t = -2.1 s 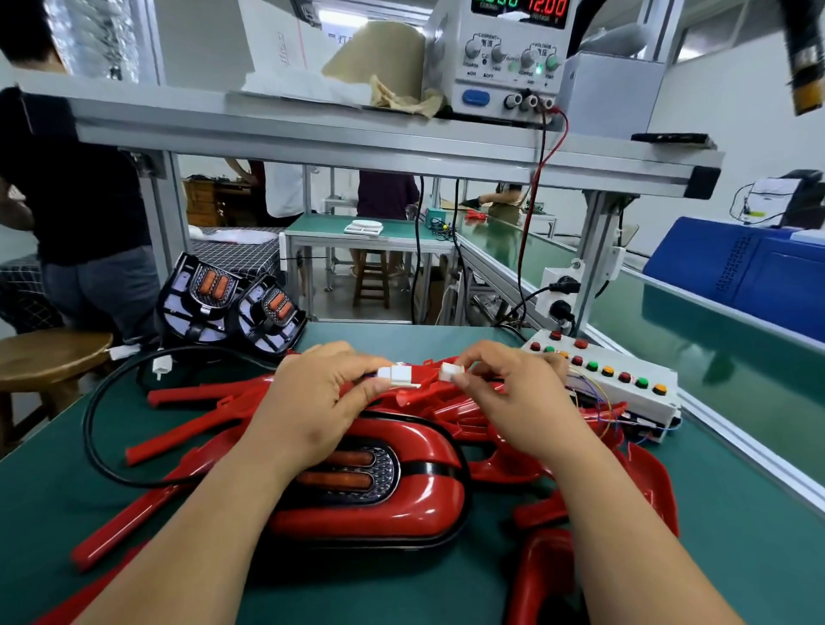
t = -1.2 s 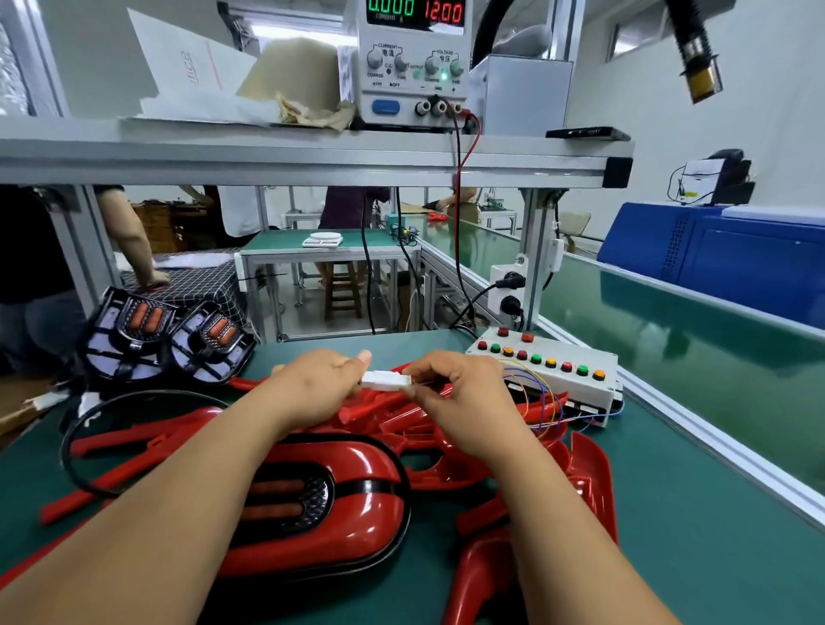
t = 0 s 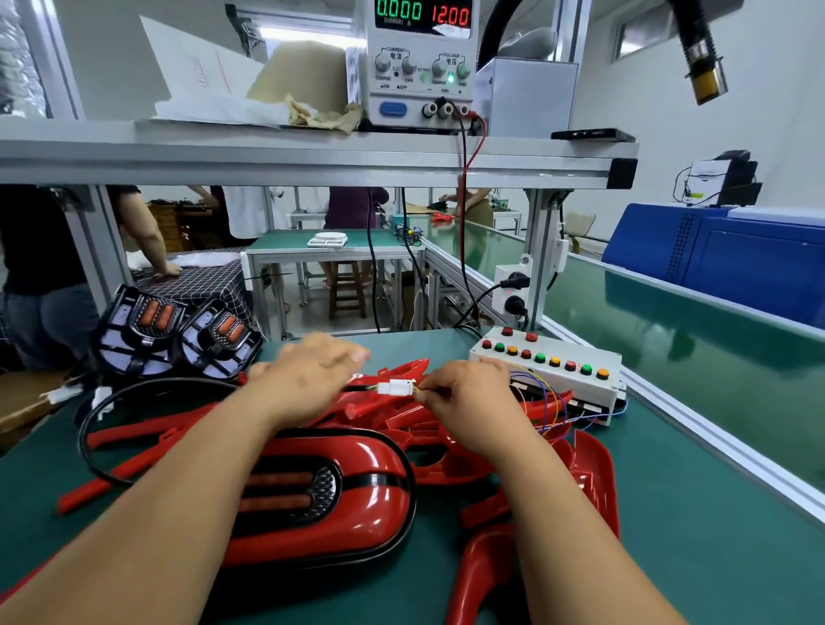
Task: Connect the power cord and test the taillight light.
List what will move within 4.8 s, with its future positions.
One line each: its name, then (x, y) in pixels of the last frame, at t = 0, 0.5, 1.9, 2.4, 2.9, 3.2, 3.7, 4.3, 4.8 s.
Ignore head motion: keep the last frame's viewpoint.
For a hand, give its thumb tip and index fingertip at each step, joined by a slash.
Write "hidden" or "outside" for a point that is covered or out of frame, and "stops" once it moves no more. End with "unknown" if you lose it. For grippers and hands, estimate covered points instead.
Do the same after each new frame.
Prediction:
red taillight with black cord: (316, 497) (313, 494) (350, 439) stops
white test connector with colored wires: (410, 387) (412, 406) hidden hidden hidden hidden hidden hidden hidden
left hand: (361, 345)/(369, 361) (238, 425)/(242, 462) (264, 404)/(293, 405) (264, 407)/(281, 410) (263, 408)/(298, 411) stops
right hand: (415, 382)/(411, 385) (391, 427)/(412, 450) (436, 373)/(473, 370) (436, 376)/(470, 378) (437, 376)/(467, 365) (438, 376)/(468, 359) (436, 373)/(470, 363) (436, 374)/(471, 367) (499, 350)/(520, 335)

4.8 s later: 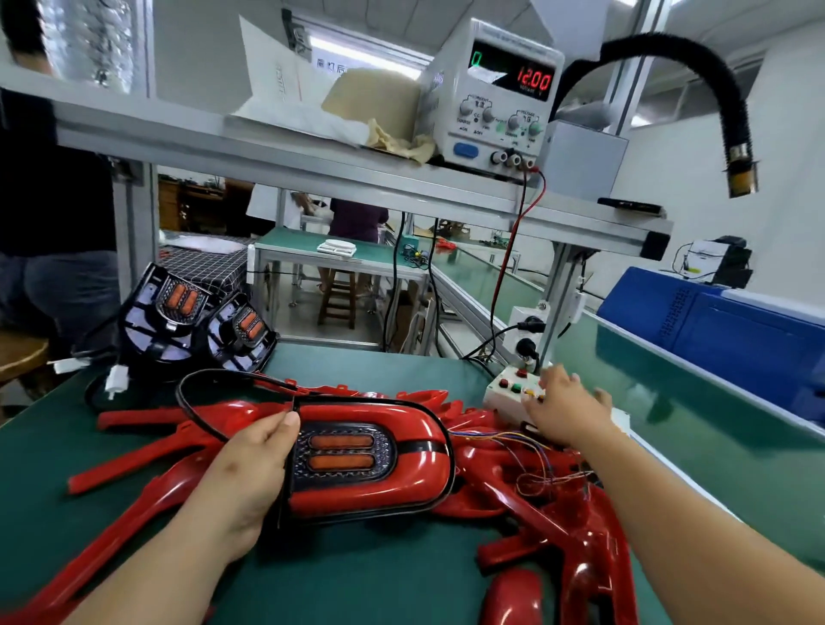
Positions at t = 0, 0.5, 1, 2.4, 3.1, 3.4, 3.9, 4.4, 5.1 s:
red taillight with black cord: (367, 457) (368, 457) (369, 456) (368, 458) (368, 459) (367, 466) (361, 482) (361, 483) (388, 489)
white test connector with colored wires: hidden hidden hidden hidden hidden hidden (434, 424) (440, 420) (478, 395)
left hand: (297, 416)/(326, 425) (294, 414)/(326, 421) (292, 413)/(323, 421) (292, 415)/(323, 423) (299, 414)/(322, 415) (296, 415)/(304, 391) (288, 401)/(300, 408) (287, 395)/(298, 421) (467, 395)/(476, 379)
right hand: (520, 392)/(540, 380) (559, 427)/(580, 418) (555, 429)/(586, 429) (520, 394)/(524, 391) (535, 376)/(536, 385) (475, 365)/(477, 372) (446, 433)/(435, 416) (446, 414)/(448, 416) (480, 388)/(480, 403)

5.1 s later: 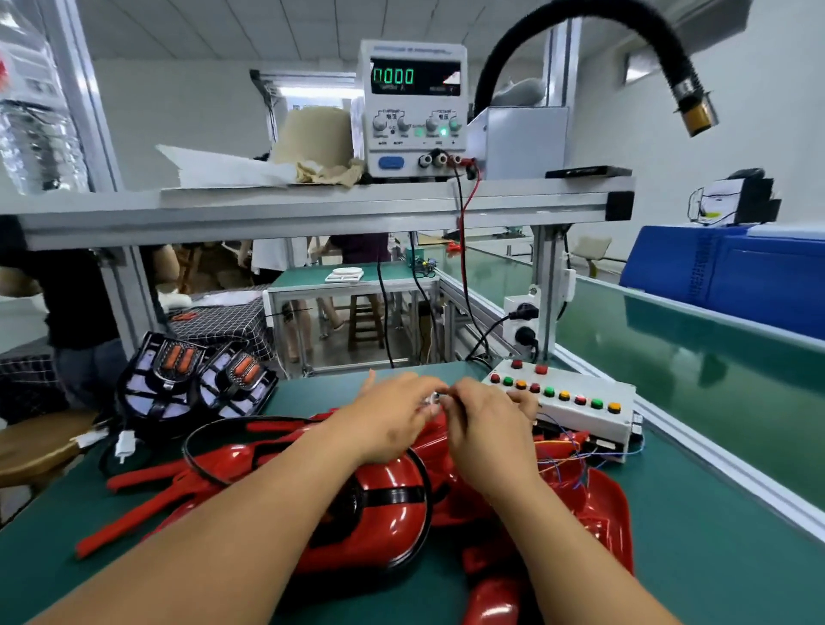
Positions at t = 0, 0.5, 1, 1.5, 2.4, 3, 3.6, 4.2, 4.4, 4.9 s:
red taillight with black cord: (351, 509) (351, 509) (351, 509) (331, 511) (341, 410) (335, 467) (345, 430) (361, 441) (347, 448) (411, 351)
white test connector with colored wires: (438, 399) (451, 406) (463, 412) (444, 448) stops
left hand: (438, 400)/(449, 382) (447, 395)/(438, 400) (385, 333)/(398, 322) (129, 343)/(96, 343) (329, 441)/(333, 395) (298, 493)/(291, 455) (313, 415)/(349, 406) (336, 417)/(357, 402) (316, 417)/(320, 408) (371, 349)/(373, 326)
right hand: (447, 391)/(448, 407) (455, 386)/(460, 404) (447, 400)/(452, 401) (345, 481)/(358, 424) (382, 408)/(375, 406) (415, 386)/(466, 316) (396, 408)/(373, 386) (397, 389)/(378, 372) (408, 379)/(380, 402) (457, 340)/(439, 352)

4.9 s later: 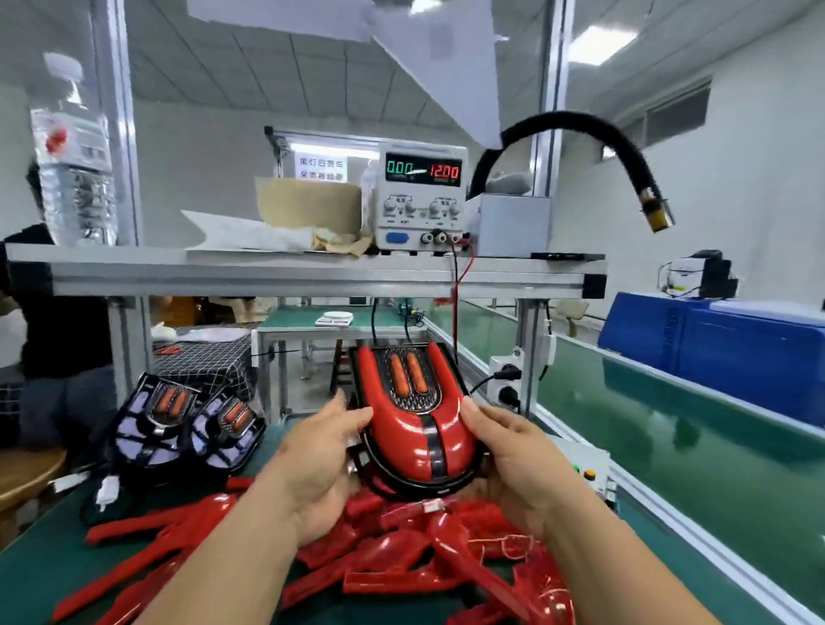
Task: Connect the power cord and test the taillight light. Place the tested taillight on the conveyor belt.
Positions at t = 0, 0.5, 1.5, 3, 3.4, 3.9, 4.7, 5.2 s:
red taillight with black cord: (412, 415) (768, 470) (685, 430) outside outside outside outside hidden
left hand: (374, 409)/(375, 385) (703, 445)/(751, 460) (630, 405)/(648, 413) outside outside outside (804, 526)/outside (340, 490)/(363, 466)
right hand: (453, 406)/(435, 415) outside/(790, 475) (719, 439)/(702, 422) outside outside outside outside (367, 497)/(383, 449)

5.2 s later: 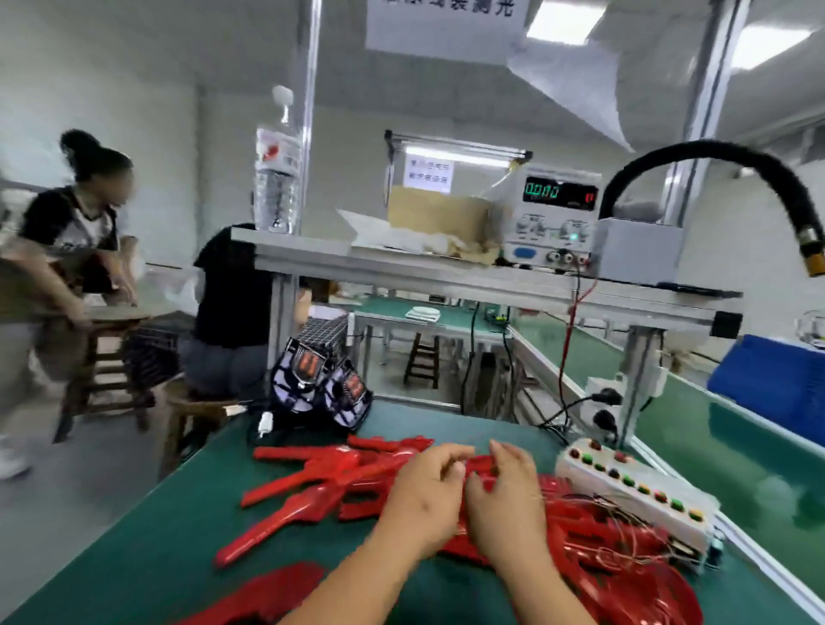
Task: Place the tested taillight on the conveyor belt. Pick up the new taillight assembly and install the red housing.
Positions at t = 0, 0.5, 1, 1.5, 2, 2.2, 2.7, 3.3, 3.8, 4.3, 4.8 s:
black taillight assembly with orange strips: (347, 393) (347, 393) (347, 393) (349, 395) (414, 434) (429, 451) (422, 464) (450, 419) (529, 414) (531, 410) (385, 447)
black taillight assembly with orange strips: (302, 376) (302, 376) (302, 376) (302, 376) (302, 376) (302, 376) (305, 401) (305, 402) (311, 387) (337, 409) (332, 417)
left hand: (458, 464)/(477, 449) outside/(307, 485) (372, 414)/(367, 381) (318, 391)/(312, 397) (388, 443)/(394, 448) (407, 457)/(416, 450) (295, 413)/(268, 425) (289, 427)/(279, 399) (283, 395)/(295, 387) (327, 391)/(328, 392) (378, 439)/(408, 439)
right hand: (476, 476)/(490, 440) (449, 501)/(462, 463) (454, 453)/(477, 424) (437, 480)/(456, 444) (438, 447)/(455, 424) (436, 456)/(440, 436) (438, 488)/(450, 460) (488, 431)/(483, 412) (564, 434)/(564, 410) (556, 434)/(548, 408) (509, 490)/(509, 496)

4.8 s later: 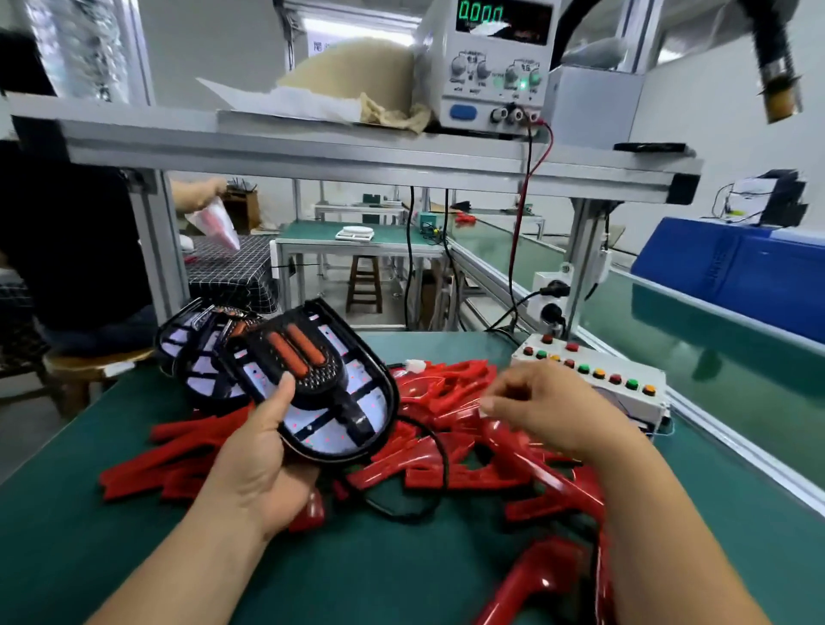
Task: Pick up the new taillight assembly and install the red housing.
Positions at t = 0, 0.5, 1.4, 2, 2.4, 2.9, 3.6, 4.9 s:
black taillight assembly with orange strips: (313, 381) (293, 382) (361, 404) (349, 408) (347, 401) (401, 366) (357, 444) (355, 452)
red plastic housing piece: (535, 466) (501, 467) (429, 345) (383, 361) (377, 359) (421, 331) (361, 403) (359, 403)
left hand: (303, 373)/(343, 367) (280, 376)/(319, 360) (349, 408)/(377, 383) (344, 415)/(384, 392) (340, 419)/(385, 389) (383, 495)/(389, 503) (336, 418)/(326, 383) (340, 392)/(324, 384)
right hand: (472, 404)/(473, 412) (487, 466)/(496, 462) (446, 363)/(431, 335) (412, 374)/(397, 356) (402, 379)/(415, 358) (455, 353)/(458, 332) (398, 413)/(407, 360) (418, 394)/(405, 376)

